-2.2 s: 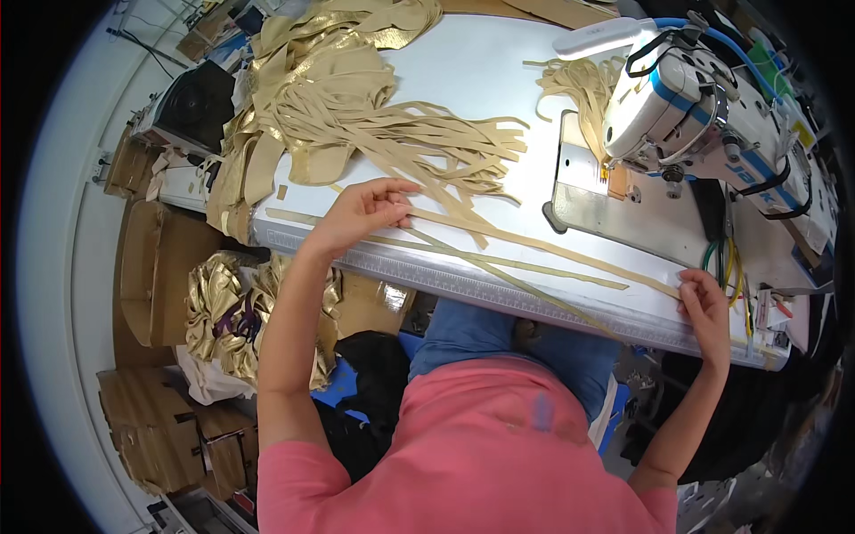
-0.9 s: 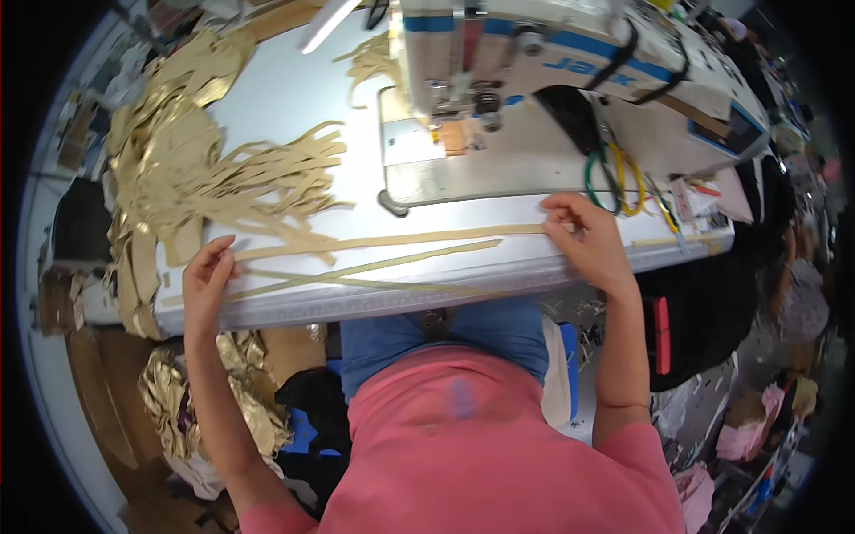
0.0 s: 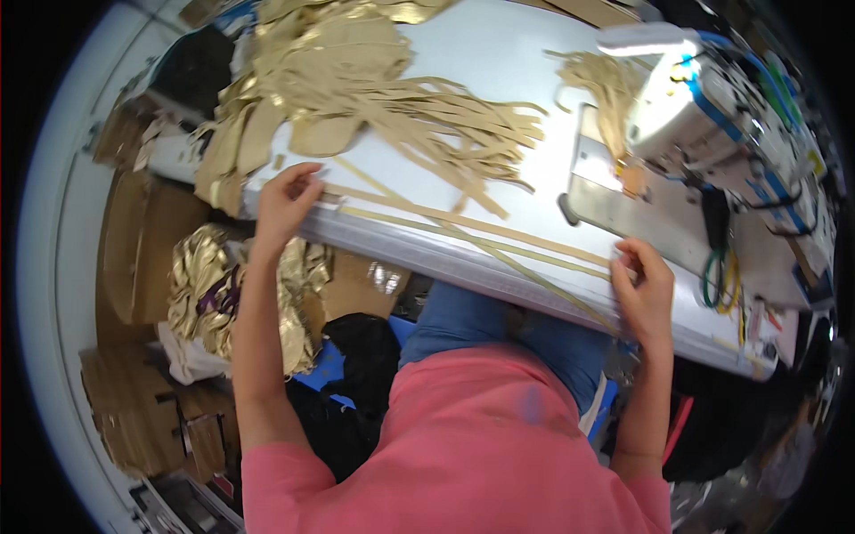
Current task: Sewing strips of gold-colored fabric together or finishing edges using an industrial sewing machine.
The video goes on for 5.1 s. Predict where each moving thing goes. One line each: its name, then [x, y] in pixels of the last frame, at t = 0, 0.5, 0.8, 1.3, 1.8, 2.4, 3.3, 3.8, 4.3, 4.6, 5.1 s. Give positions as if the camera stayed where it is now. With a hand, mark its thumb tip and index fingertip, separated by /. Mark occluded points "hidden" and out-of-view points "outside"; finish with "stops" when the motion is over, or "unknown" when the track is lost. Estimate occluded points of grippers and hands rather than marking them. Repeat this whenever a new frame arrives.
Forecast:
gold fabric strip: [468, 223] [435, 213] [411, 207] [405, 205] [410, 204] [414, 206] [423, 209] [445, 218] [520, 207] [530, 221] [580, 256]
left hand: [319, 183]/[319, 168] [304, 185]/[305, 169] [287, 186]/[283, 168] [276, 173]/[274, 156] [279, 172]/[278, 155] [269, 164]/[271, 156] [530, 244]/[528, 234] [566, 247]/[564, 237] [461, 142]/[454, 143] [449, 168]/[447, 151] [554, 266]/[553, 251]
right hand: [619, 264]/[622, 248] [600, 254]/[603, 242] [579, 247]/[579, 234] [563, 243]/[564, 225] [567, 244]/[567, 227] [573, 228]/[568, 222] [589, 232]/[575, 228] [606, 239]/[602, 217] [576, 273]/[572, 257] [592, 260]/[581, 268] [618, 272]/[609, 273]

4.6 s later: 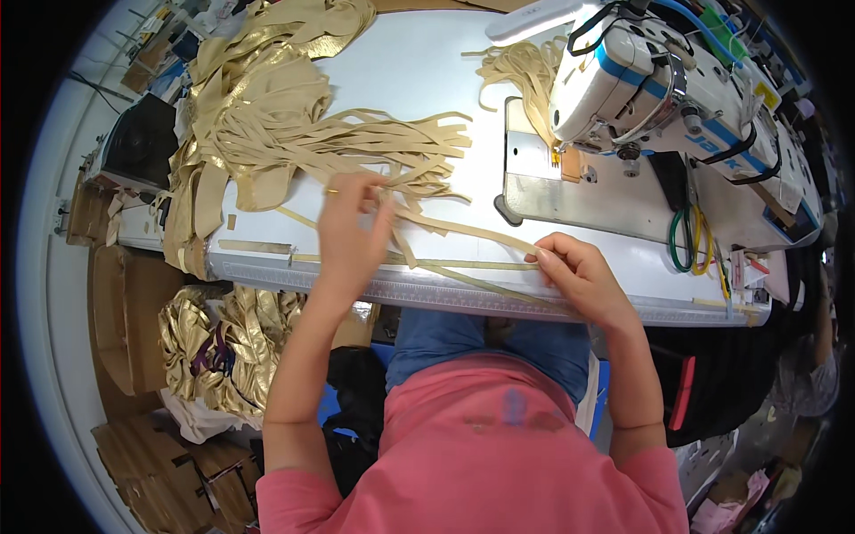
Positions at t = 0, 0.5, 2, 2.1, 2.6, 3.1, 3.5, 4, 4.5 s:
gold fabric strip: [468, 231] [528, 253] [527, 275] [532, 277] [530, 272] [529, 266] [531, 253] [492, 215] [479, 240]
left hand: [379, 198]/[372, 182] [502, 270]/[498, 256] [515, 273]/[515, 262] [519, 278]/[521, 265] [521, 268]/[521, 261] [541, 271]/[538, 253] [545, 251]/[540, 238] [538, 195]/[530, 195] [528, 206]/[536, 195]
right hand: [541, 255]/[533, 265] [571, 261]/[563, 263] [535, 280]/[532, 264] [534, 282]/[534, 265] [543, 272]/[548, 263] [555, 263]/[558, 259] [560, 252]/[559, 249] [567, 224]/[561, 205] [560, 225]/[555, 205]

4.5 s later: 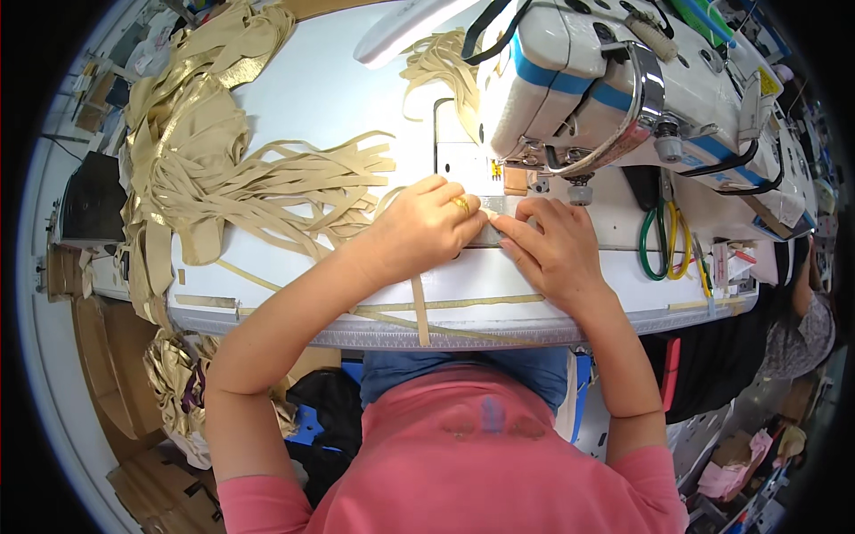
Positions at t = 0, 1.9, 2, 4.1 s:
gold fabric strip: [417, 274] [401, 231] [400, 232] [444, 104]
left hand: [468, 229]/[476, 216] [476, 181]/[471, 177] [475, 183]/[470, 179] [389, 72]/[409, 63]
right hand: [509, 244]/[501, 222] [555, 200]/[561, 198] [555, 200]/[560, 198] [573, 186]/[572, 191]

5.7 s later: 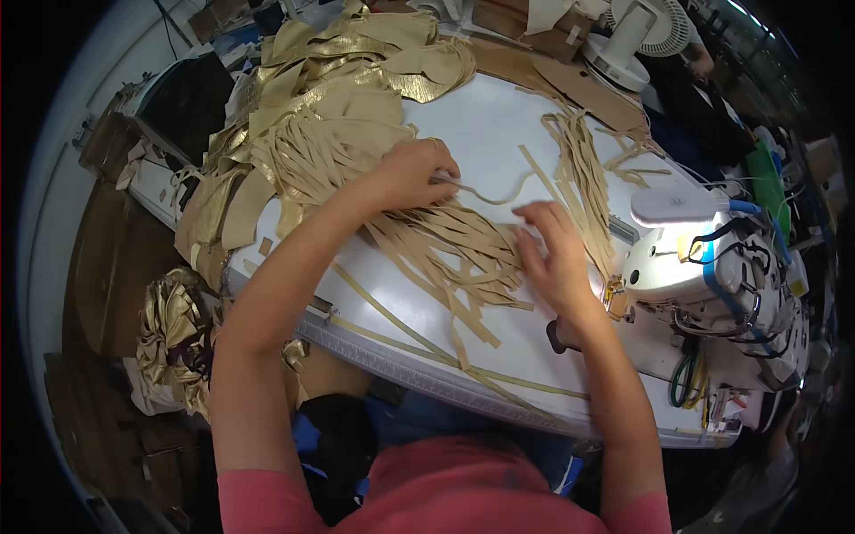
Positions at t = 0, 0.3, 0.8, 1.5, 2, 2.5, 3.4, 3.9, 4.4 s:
gold fabric strip: [484, 199] [497, 188] [562, 294] [581, 357] [557, 350] [559, 348] [577, 373] [580, 372] [594, 378]
left hand: [453, 178]/[453, 170] [478, 183]/[473, 191] [498, 242]/[486, 255] [540, 332]/[546, 324] [548, 353]/[546, 344] [551, 348]/[546, 348] [565, 365]/[571, 360] [574, 373]/[579, 362] [587, 381]/[593, 373]
right hand: [525, 239]/[524, 223] [519, 208]/[518, 206] [620, 349]/[612, 356] [641, 385]/[641, 386] [566, 361]/[569, 352] [573, 352]/[571, 347] [581, 375]/[582, 366] [587, 378]/[594, 376] [608, 378]/[612, 377]

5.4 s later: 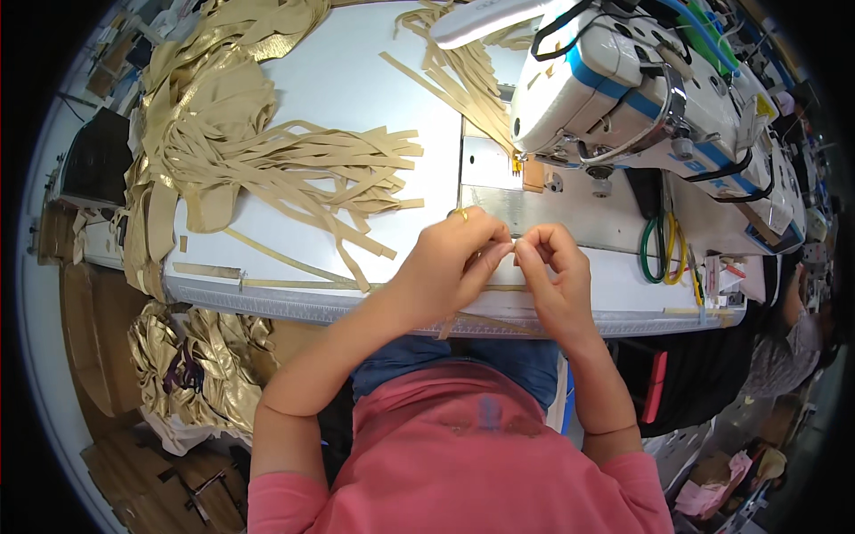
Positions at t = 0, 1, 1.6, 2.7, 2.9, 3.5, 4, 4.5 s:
gold fabric strip: [513, 246] [479, 190] [504, 184] [507, 174] [508, 170] stops
left hand: [506, 245]/[501, 238] [467, 175]/[457, 160] [483, 198]/[501, 186] [493, 179]/[496, 173] [496, 177]/[496, 172] stops
right hand: [520, 245]/[521, 246] [523, 230]/[517, 215] [521, 218]/[516, 197] [528, 204]/[522, 184] [554, 204]/[558, 196] [571, 203]/[579, 196] [568, 203]/[577, 198] [567, 202]/[567, 194]

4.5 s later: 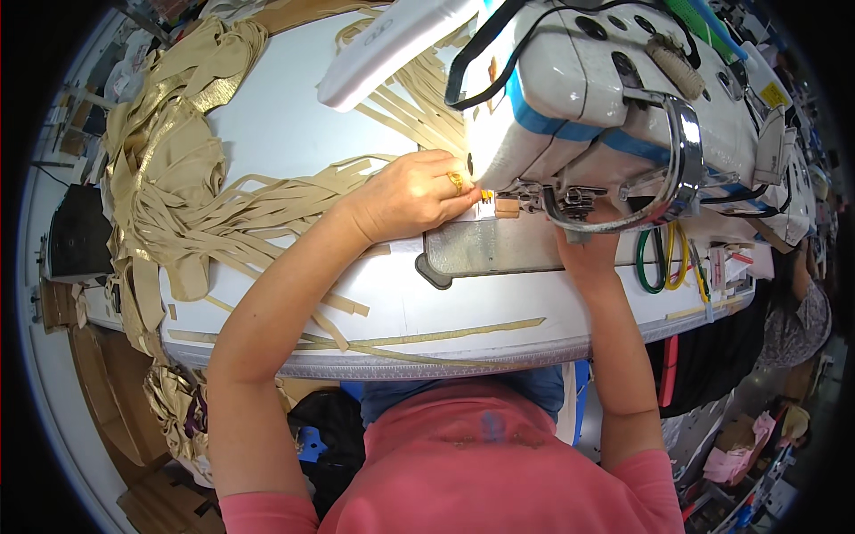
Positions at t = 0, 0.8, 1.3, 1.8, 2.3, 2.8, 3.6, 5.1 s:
gold fabric strip: [481, 194] [471, 187] [419, 128] stops
gold fabric strip: hidden hidden hidden [237, 222] [242, 237] [230, 238] [389, 277] [411, 313]
left hand: [466, 202]/[468, 195] [457, 192]/[458, 186] [299, 161]/[306, 146] [189, 238]/[187, 228] [195, 237]/[191, 232] [192, 246]/[186, 244] [354, 277]/[363, 273] [420, 297]/[414, 292]
right hand: [551, 214]/[550, 206] [541, 205]/[548, 191] [556, 192]/[548, 186] [426, 256]/[422, 255] [308, 247]/[305, 241] [278, 230]/[275, 223] [418, 275]/[424, 275] [432, 309]/[431, 296]

